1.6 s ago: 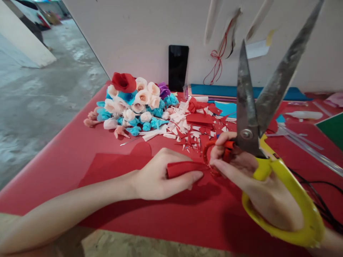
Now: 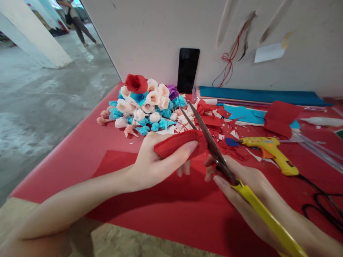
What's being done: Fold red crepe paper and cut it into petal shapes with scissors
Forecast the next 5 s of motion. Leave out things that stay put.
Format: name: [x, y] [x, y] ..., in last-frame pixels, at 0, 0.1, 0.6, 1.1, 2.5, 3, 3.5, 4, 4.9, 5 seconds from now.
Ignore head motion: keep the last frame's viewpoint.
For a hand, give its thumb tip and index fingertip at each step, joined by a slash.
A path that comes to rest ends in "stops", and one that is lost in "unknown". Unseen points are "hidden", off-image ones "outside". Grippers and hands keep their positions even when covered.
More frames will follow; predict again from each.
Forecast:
scissors with yellow and red handles: [222, 163] [222, 163] [223, 162] [226, 162] [240, 138] [236, 138] [228, 139] [222, 149] [215, 158] [216, 159]
folded red crepe paper petal: [181, 144] [182, 145] [182, 146] [180, 143] [192, 157] [207, 162] [206, 166] [177, 115] [179, 120] [184, 126]
left hand: [197, 142]/[186, 176] [199, 143]/[188, 178] [198, 144]/[189, 178] [197, 141]/[188, 172] [206, 156]/[199, 169] [212, 169]/[211, 160] [210, 176]/[199, 189] [181, 116]/[179, 136] [182, 120]/[184, 141] [186, 127]/[189, 146]
right hand: [215, 176]/[207, 171] [215, 176]/[208, 173] [215, 176]/[217, 182] [228, 183]/[210, 157] [209, 168]/[217, 151] [213, 165]/[217, 149] [211, 166]/[214, 151] [222, 182]/[202, 166] [219, 187]/[201, 183] [215, 185]/[200, 181]

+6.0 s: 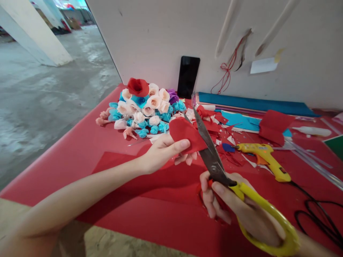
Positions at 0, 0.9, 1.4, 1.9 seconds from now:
scissors with yellow and red handles: [216, 170] [226, 166] [226, 160] [236, 155]
folded red crepe paper petal: [187, 135] [198, 169] [205, 184] [179, 118]
left hand: [186, 140]/[192, 161] [208, 171]/[210, 179] [205, 183]/[188, 199] [177, 117]/[168, 136]
right hand: [207, 181]/[202, 193] [209, 180]/[219, 190] [214, 175]/[223, 184] [230, 185]/[209, 175]

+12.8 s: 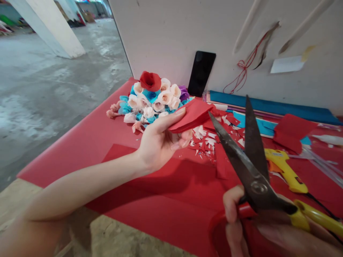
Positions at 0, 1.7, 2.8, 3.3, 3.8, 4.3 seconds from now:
scissors with yellow and red handles: hidden [253, 191] [270, 183] [210, 182] [233, 196] [226, 192]
folded red crepe paper petal: [192, 116] [213, 145] [211, 146] [212, 150] [220, 172] [222, 182]
left hand: [186, 112]/[182, 136] [200, 143]/[190, 170] [199, 141]/[188, 168] [201, 147]/[194, 167] [215, 174]/[223, 187] [222, 186]/[241, 182]

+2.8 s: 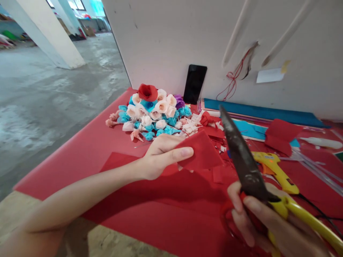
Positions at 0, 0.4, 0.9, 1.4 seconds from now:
scissors with yellow and red handles: [255, 184] [206, 187] [224, 199] [218, 195]
folded red crepe paper petal: [200, 152] [203, 156] [212, 176] [214, 185]
left hand: [190, 149]/[182, 173] [193, 153]/[187, 172] [206, 178]/[215, 190] [214, 189]/[229, 185]
right hand: [234, 192]/[236, 223] [221, 195]/[218, 197] [203, 194]/[205, 197] [222, 193]/[224, 208]

